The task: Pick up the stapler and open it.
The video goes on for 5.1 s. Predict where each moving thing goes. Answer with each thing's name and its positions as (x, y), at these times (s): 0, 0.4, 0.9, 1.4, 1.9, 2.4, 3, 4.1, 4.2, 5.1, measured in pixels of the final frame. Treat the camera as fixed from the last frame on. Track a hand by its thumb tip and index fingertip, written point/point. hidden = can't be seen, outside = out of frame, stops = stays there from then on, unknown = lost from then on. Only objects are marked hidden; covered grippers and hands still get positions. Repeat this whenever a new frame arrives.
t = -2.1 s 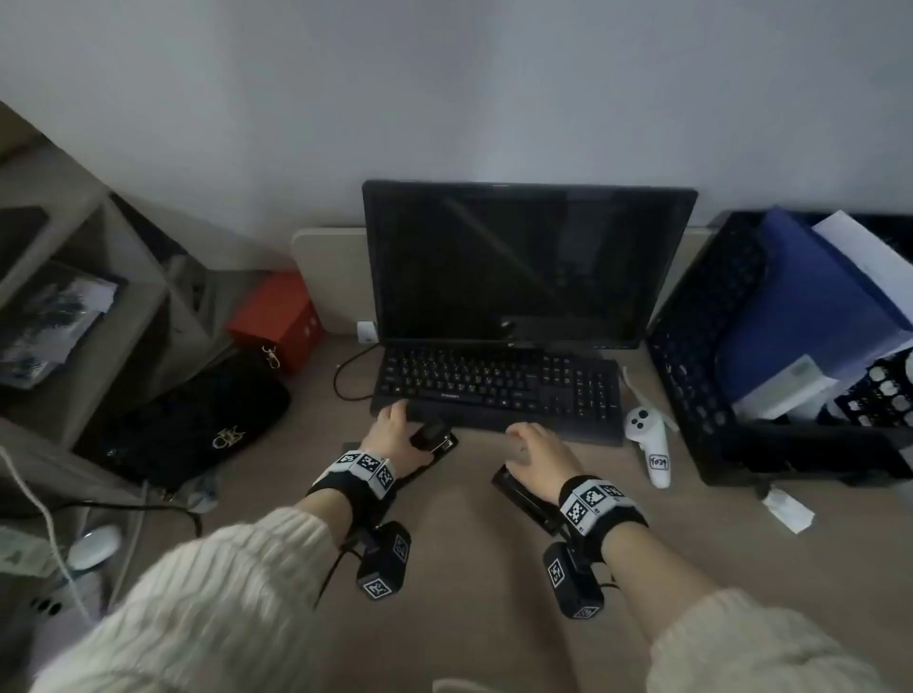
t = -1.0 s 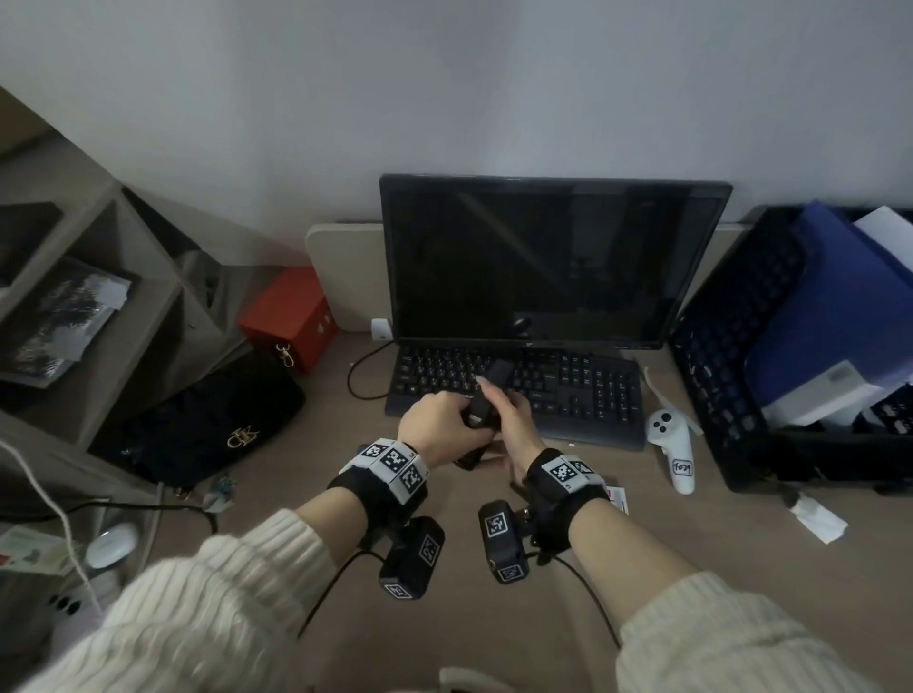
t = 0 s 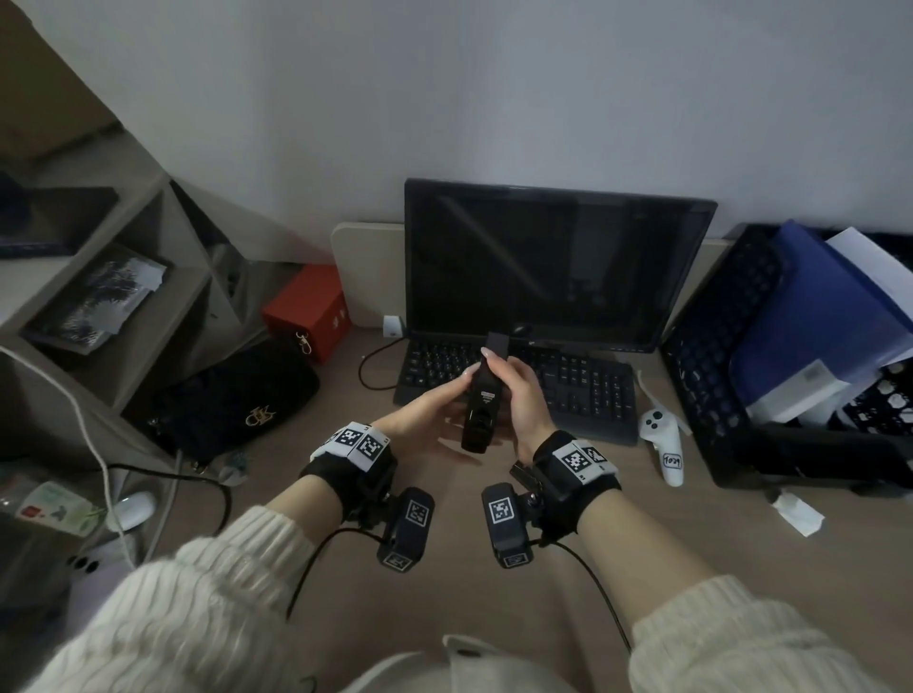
large black stapler: (485, 400) (497, 381) (460, 373) (426, 351) (426, 351) (426, 350) (430, 348) (410, 348) (410, 348) (404, 353)
left hand: (481, 378)/(494, 377) (474, 415)/(484, 385) (478, 354)/(489, 365) (442, 319)/(450, 332) (443, 322)/(460, 344) (445, 327)/(395, 319) (448, 321)/(407, 311) (428, 315)/(396, 314) (428, 315)/(397, 314) (419, 323)/(393, 323)
right hand: (485, 353)/(492, 361) (503, 335)/(493, 345) (510, 334)/(452, 356) (461, 388)/(448, 355) (461, 386)/(451, 356) (460, 388)/(451, 360) (463, 387)/(451, 357) (442, 389)/(431, 360) (441, 390)/(431, 359) (436, 395)/(426, 364)

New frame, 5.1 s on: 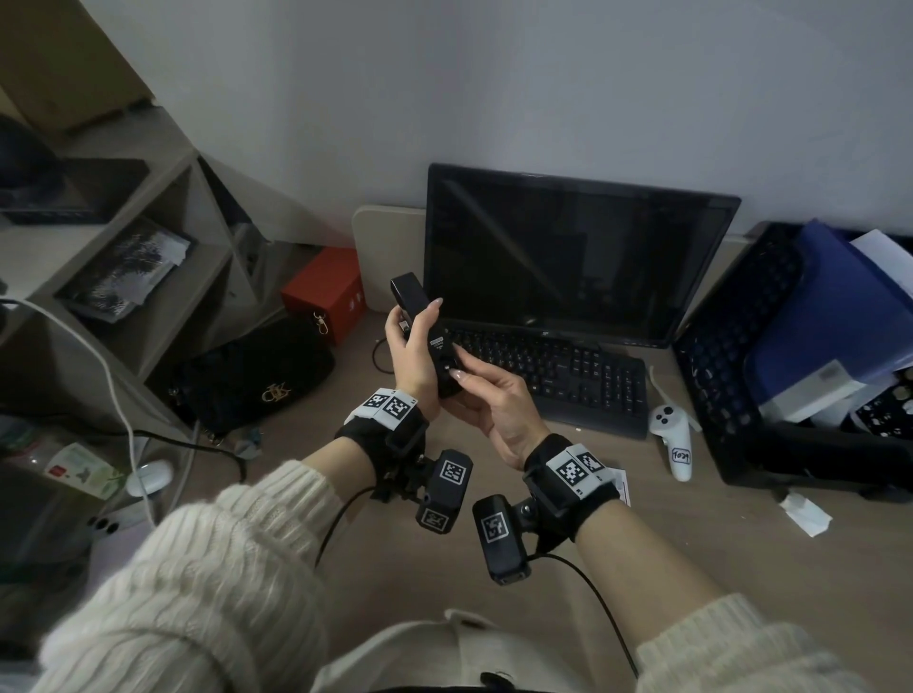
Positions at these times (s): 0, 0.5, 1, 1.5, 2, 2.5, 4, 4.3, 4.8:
large black stapler: (425, 333) (426, 338) (428, 338) (443, 355) (478, 403) (483, 386) (451, 466) (451, 490) (452, 496)
left hand: (442, 304)/(414, 305) (443, 307)/(418, 308) (441, 309)/(414, 308) (462, 327)/(449, 318) (499, 416)/(484, 343) (502, 358)/(486, 345) (445, 493)/(442, 472) (442, 513)/(434, 494) (433, 514)/(438, 498)
right hand: (455, 375)/(446, 345) (454, 379)/(447, 348) (457, 381)/(446, 348) (490, 352)/(469, 355) (501, 355)/(485, 357) (515, 340)/(485, 356) (511, 444)/(513, 469) (512, 478)/(511, 494) (523, 491)/(518, 492)

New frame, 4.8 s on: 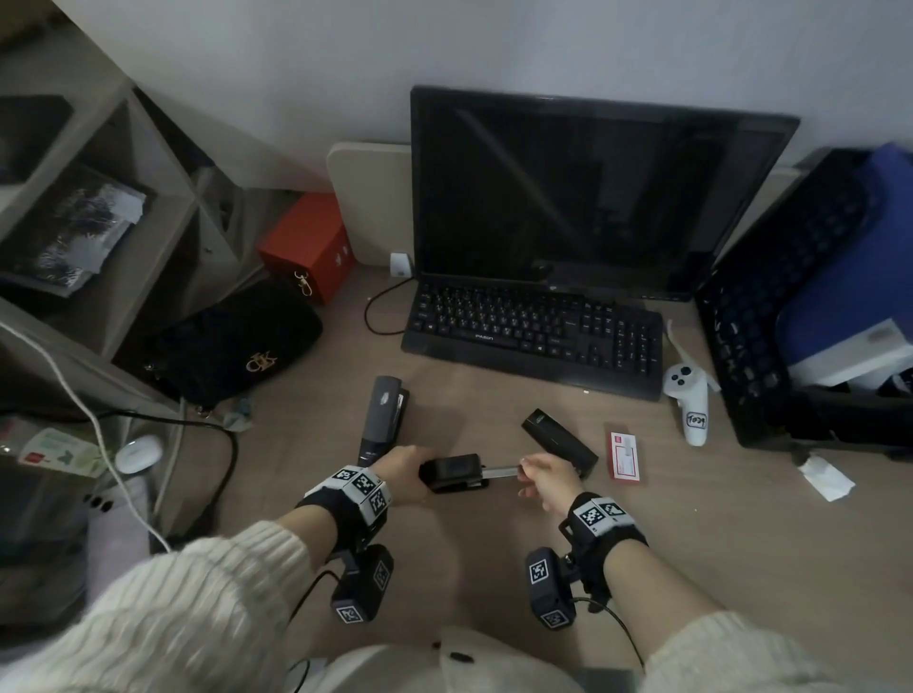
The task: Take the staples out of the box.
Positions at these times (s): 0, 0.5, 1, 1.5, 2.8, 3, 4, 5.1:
large black stapler: (448, 474) (457, 474) (457, 457) (459, 461) (448, 481) stops
red and white staple box: (623, 456) (623, 456) (621, 449) (609, 411) (496, 376) (496, 381) (464, 355) (471, 401)
left hand: (431, 488)/(436, 470) (458, 488)/(467, 467) (460, 472)/(470, 450) (477, 480)/(481, 445) (512, 384)/(515, 398) (512, 394)/(510, 411) (462, 336)/(468, 363) (492, 372)/(502, 380)
right hand: (526, 462)/(520, 462) (559, 407)/(555, 405) (601, 447)/(641, 448) (596, 409)/(614, 419) (492, 357)/(508, 364) (489, 365)/(504, 372) (490, 367)/(479, 384) (498, 349)/(482, 379)

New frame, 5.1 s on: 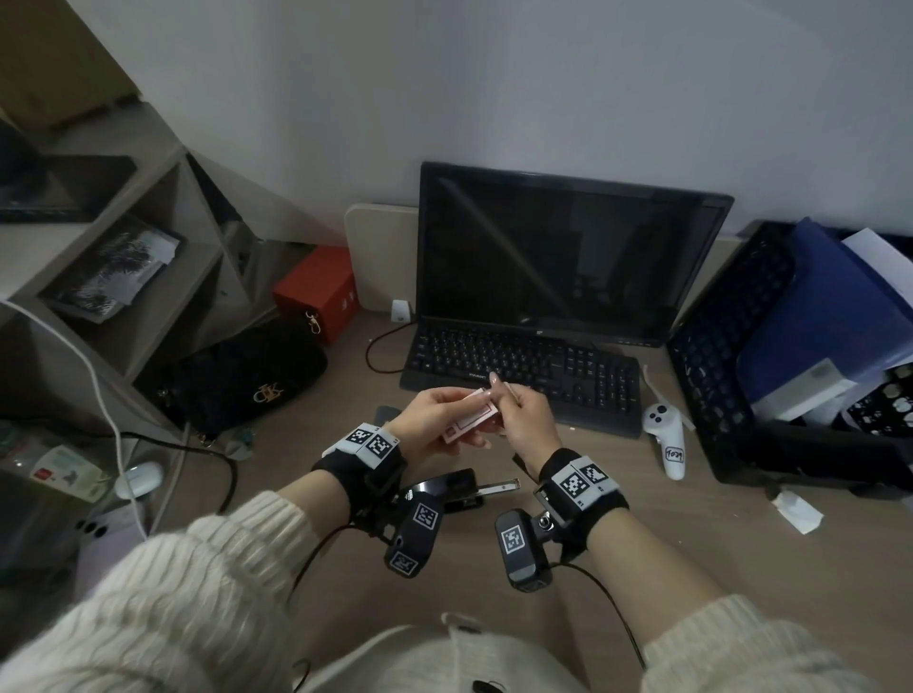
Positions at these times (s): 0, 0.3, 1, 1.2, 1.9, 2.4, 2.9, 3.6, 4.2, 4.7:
red and white staple box: (469, 417) (466, 425) (464, 414) (464, 422) (461, 431) (454, 443) (456, 432) (445, 416) (431, 449) (442, 466)
strip of silver staples: hidden hidden hidden hidden hidden hidden hidden (503, 391) (511, 462) (510, 477)
left hand: (488, 392)/(496, 402) (485, 404)/(488, 411) (480, 389)/(480, 399) (484, 392)/(484, 401) (481, 406)/(481, 414) (479, 417)/(475, 429) (469, 407)/(474, 414) (448, 399)/(454, 406) (441, 430)/(444, 437) (454, 445)/(453, 455)
right hand: (493, 374)/(478, 403) (512, 376)/(504, 408) (502, 397)/(501, 405) (485, 393)/(505, 417) (484, 412)/(494, 424) (486, 425)/(490, 437) (497, 400)/(495, 412) (511, 385)/(505, 383) (512, 461)/(511, 460) (501, 490)/(505, 478)

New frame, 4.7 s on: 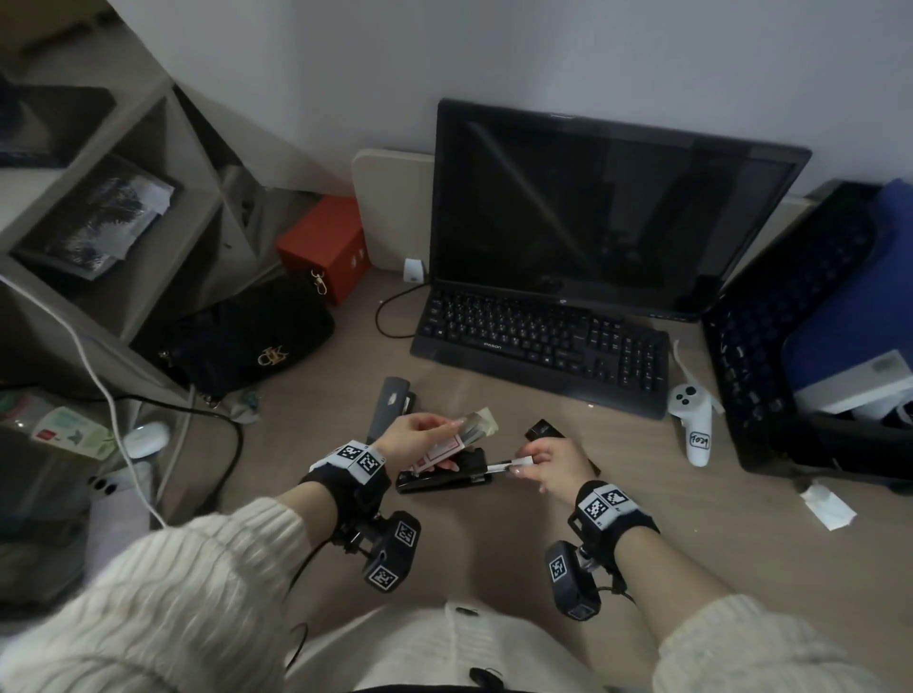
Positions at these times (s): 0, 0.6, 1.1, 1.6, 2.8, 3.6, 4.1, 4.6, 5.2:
red and white staple box: (449, 443) (447, 442) (447, 442) (448, 441) (449, 442) (460, 435) (456, 441) (457, 435) (458, 412)
strip of silver staples: (521, 462) (515, 468) (507, 465) stops
left hand: (462, 423)/(461, 432) (457, 417)/(456, 429) (456, 419)/(455, 430) (456, 419)/(455, 429) (461, 423)/(456, 434) (471, 410)/(470, 419) (473, 413)/(477, 421) (469, 411)/(469, 418) (466, 388)/(457, 399)
right hand: (510, 470)/(515, 457) (506, 471)/(510, 468) (498, 466)/(510, 459) (498, 470)/(510, 463) (509, 478)/(493, 463) (497, 396)/(495, 412) (478, 410)/(497, 428) (495, 404)/(495, 420) (529, 419)/(528, 417)

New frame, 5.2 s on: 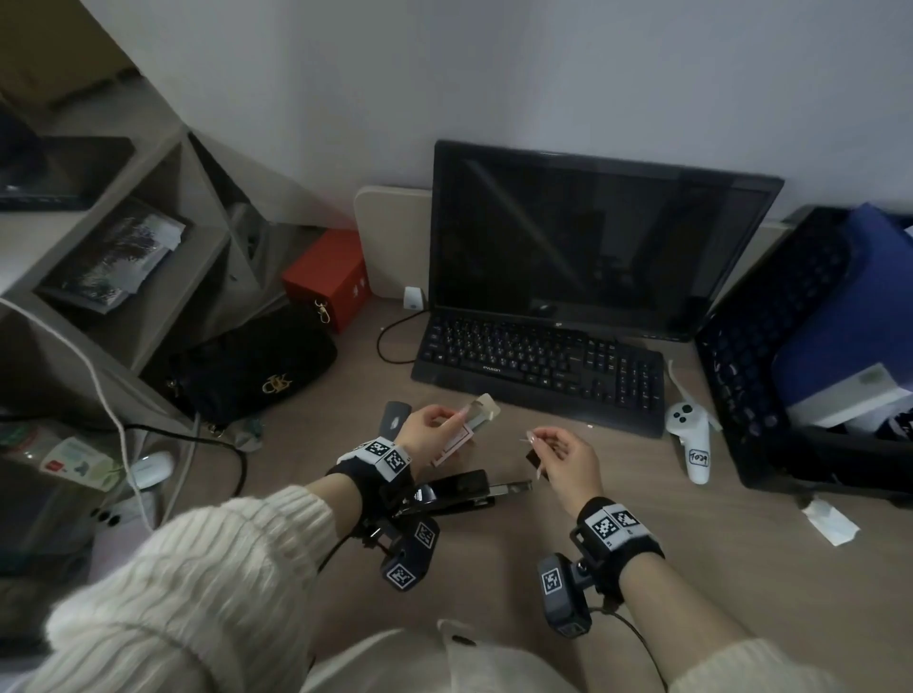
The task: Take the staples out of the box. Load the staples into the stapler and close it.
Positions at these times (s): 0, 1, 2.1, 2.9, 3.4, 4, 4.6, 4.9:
large black stapler: (454, 494) (454, 494) (465, 491) (465, 492) (465, 492) (464, 488) (483, 453) (493, 447)
strip of silver staples: (532, 439) (529, 462) (526, 489) (517, 486) (518, 487) (516, 480) hidden hidden
left hand: (468, 409)/(460, 421) (473, 415)/(468, 417) (464, 499)/(469, 482) (460, 502)/(475, 482) (459, 500)/(473, 483) (467, 501)/(468, 474) (505, 428)/(499, 418) (517, 417)/(509, 407)
right hand: (531, 439)/(530, 436) (533, 463)/(529, 453) (525, 486)/(528, 483) (518, 479)/(519, 475) (518, 479)/(519, 476) (513, 479)/(521, 453) (509, 397)/(538, 377) (514, 396)/(532, 376)

